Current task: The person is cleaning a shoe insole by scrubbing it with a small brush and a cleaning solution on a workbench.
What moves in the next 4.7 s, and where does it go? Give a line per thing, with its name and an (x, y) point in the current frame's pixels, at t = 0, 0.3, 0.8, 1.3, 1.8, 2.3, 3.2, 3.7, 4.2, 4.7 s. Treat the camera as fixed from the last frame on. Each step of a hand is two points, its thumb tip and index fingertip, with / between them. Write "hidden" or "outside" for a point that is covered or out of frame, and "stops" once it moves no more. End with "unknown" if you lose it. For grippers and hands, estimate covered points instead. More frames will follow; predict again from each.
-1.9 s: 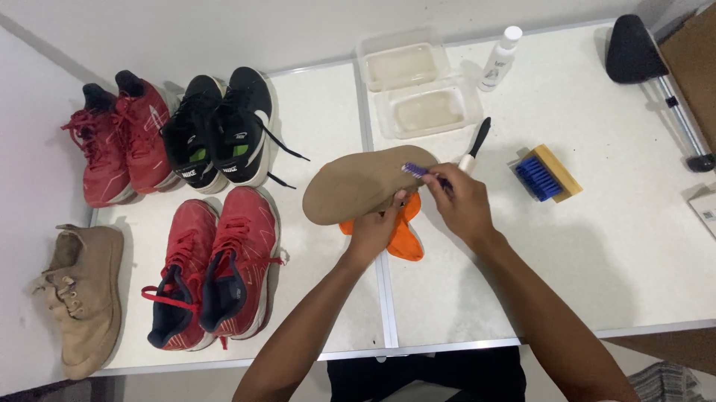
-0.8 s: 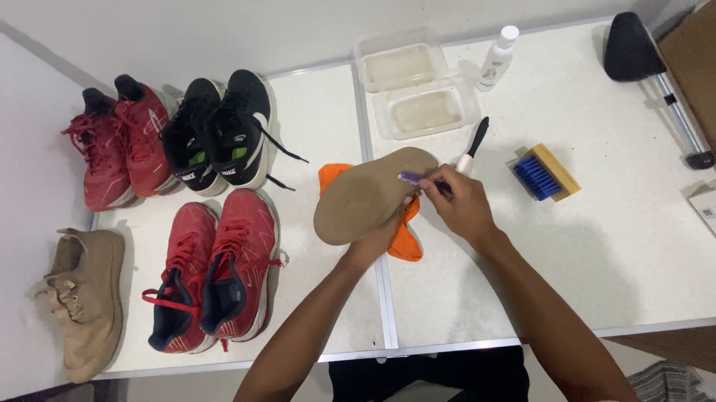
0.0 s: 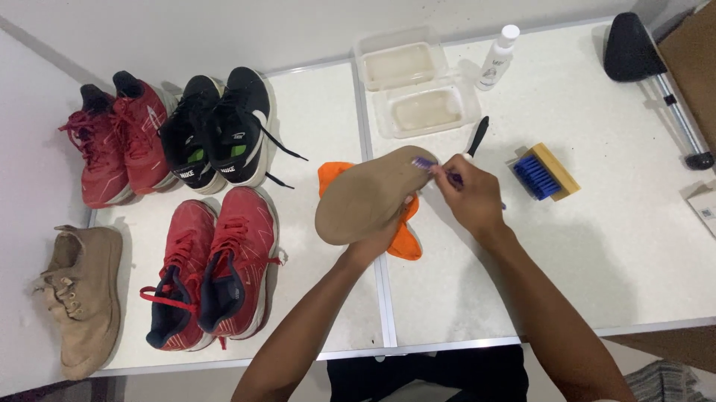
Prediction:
purple toothbrush: (452, 175) (456, 176) (455, 177) (444, 182) (446, 179) (453, 176) (461, 175) (456, 178) (453, 180) (438, 188)
right hand: (438, 169)/(447, 177) (441, 168)/(449, 174) (439, 164)/(447, 175) (426, 177)/(434, 180) (433, 174)/(438, 178) (437, 160)/(431, 156) (446, 160)/(439, 151) (438, 162)/(432, 157) (438, 164)/(429, 155) (422, 179)/(413, 168)

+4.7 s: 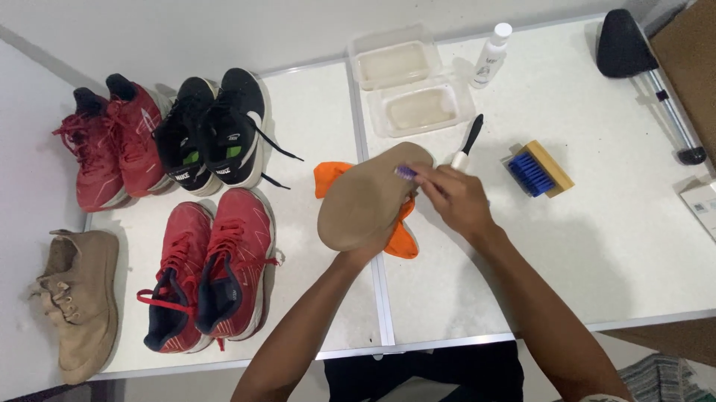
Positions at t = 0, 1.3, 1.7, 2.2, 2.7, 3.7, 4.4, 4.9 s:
purple toothbrush: (436, 186) (454, 175) (449, 177) (447, 179) (457, 176) stops
left hand: (422, 185)/(409, 188) (411, 187)/(409, 188) (411, 184)/(406, 186) (380, 183)/(396, 182) (402, 189)/(406, 195) (403, 202)/(400, 199) (406, 205)/(400, 188) (397, 201)/(403, 181)
right hand: (420, 178)/(411, 166) (444, 167)/(429, 147) (438, 170)/(423, 154) (435, 171)/(422, 156) (446, 163)/(434, 146) (445, 165)/(431, 147) (450, 168)/(436, 148) (442, 166)/(426, 149)

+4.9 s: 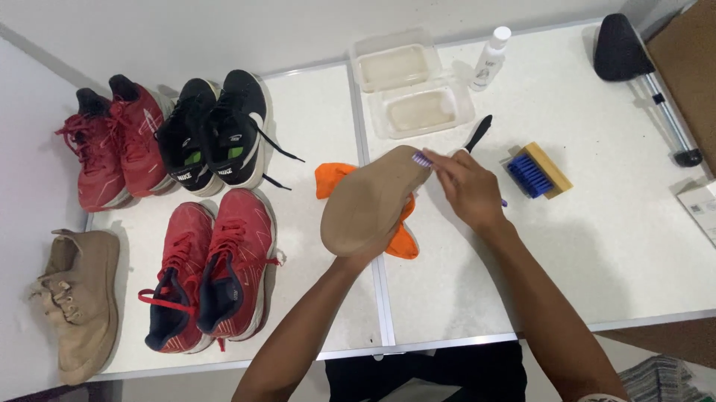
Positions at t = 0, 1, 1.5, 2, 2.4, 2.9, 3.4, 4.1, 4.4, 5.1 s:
left hand: (397, 205)/(404, 185) (403, 193)/(404, 180) (358, 202)/(362, 194) (347, 212)/(351, 204) (352, 216)/(355, 209) (353, 219)/(356, 213) (352, 221)/(356, 216) (360, 219)/(362, 217) stops
right hand: (442, 170)/(426, 153) (448, 174)/(432, 151) (437, 179)/(419, 163) (444, 174)/(427, 158) (440, 175)/(423, 162) (443, 175)/(431, 148) (445, 174)/(433, 152) (445, 171)/(433, 157) (443, 172)/(433, 159) (452, 171)/(442, 155)

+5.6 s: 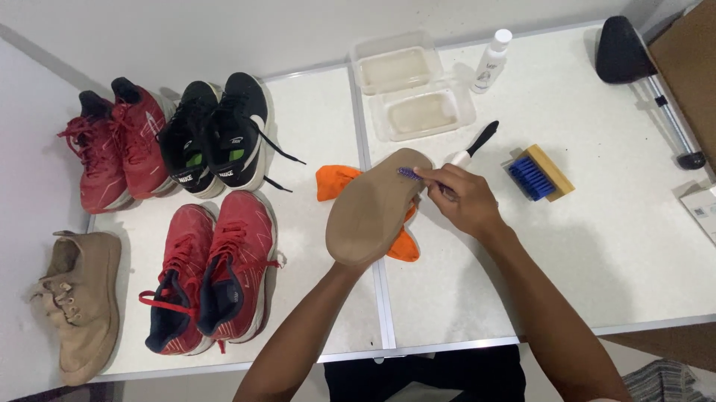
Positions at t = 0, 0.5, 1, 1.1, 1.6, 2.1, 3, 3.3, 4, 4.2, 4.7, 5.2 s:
purple toothbrush: (441, 188) (452, 178) (457, 177) (460, 176) (445, 187) (450, 180) (443, 186) (443, 186) (451, 178) (447, 183) (457, 177) (445, 185)
left hand: (363, 222)/(364, 222) (360, 224)/(362, 226) (359, 224)/(361, 226) (360, 223)/(361, 226) (395, 200)/(395, 206) (393, 202)/(393, 208) (386, 209)/(384, 216) (364, 225)/(363, 231) (363, 232)/(362, 237) stops
right hand: (431, 184)/(420, 175) (442, 173)/(433, 161) (447, 169)/(438, 159) (450, 168)/(441, 159) (434, 181)/(425, 171) (440, 175)/(429, 164) (432, 182)/(421, 172) (434, 181)/(420, 169) (442, 175)/(432, 162) (436, 179)/(424, 167) (447, 169)/(437, 158) (434, 179)/(423, 170)

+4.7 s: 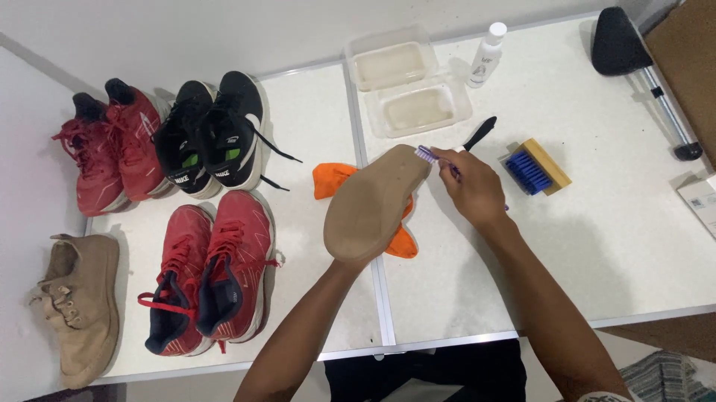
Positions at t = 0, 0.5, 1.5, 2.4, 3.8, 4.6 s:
purple toothbrush: (455, 173) (444, 181) (440, 180) (446, 175) (446, 171) (435, 186)
right hand: (445, 165)/(435, 154) (432, 175)/(421, 166) (430, 175)/(416, 164) (434, 165)/(425, 155) (440, 168)/(426, 152) (426, 181)/(413, 170)

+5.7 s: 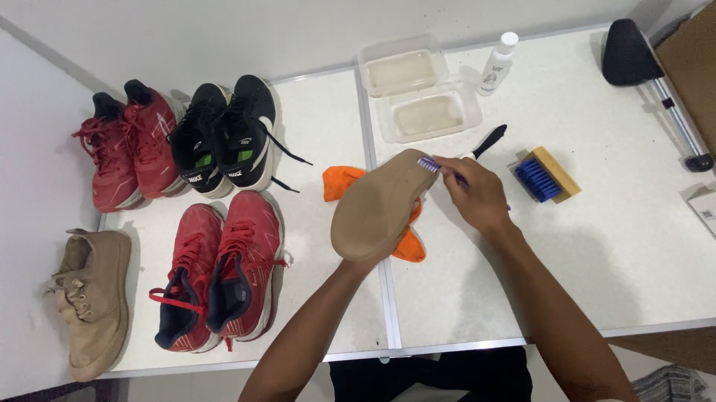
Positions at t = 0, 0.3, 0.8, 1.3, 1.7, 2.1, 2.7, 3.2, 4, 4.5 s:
purple toothbrush: (459, 179) (449, 187) (452, 184) (462, 178) (444, 193) (460, 179) (460, 181) (448, 188) (459, 183) (444, 196)
right hand: (447, 169)/(436, 160) (438, 180)/(428, 171) (441, 176)/(432, 167) (452, 170)/(443, 158) (431, 186)/(421, 175) (449, 168)/(442, 160) (448, 169)/(442, 161) (434, 181)/(424, 168) (454, 178)/(440, 152) (431, 189)/(415, 174)

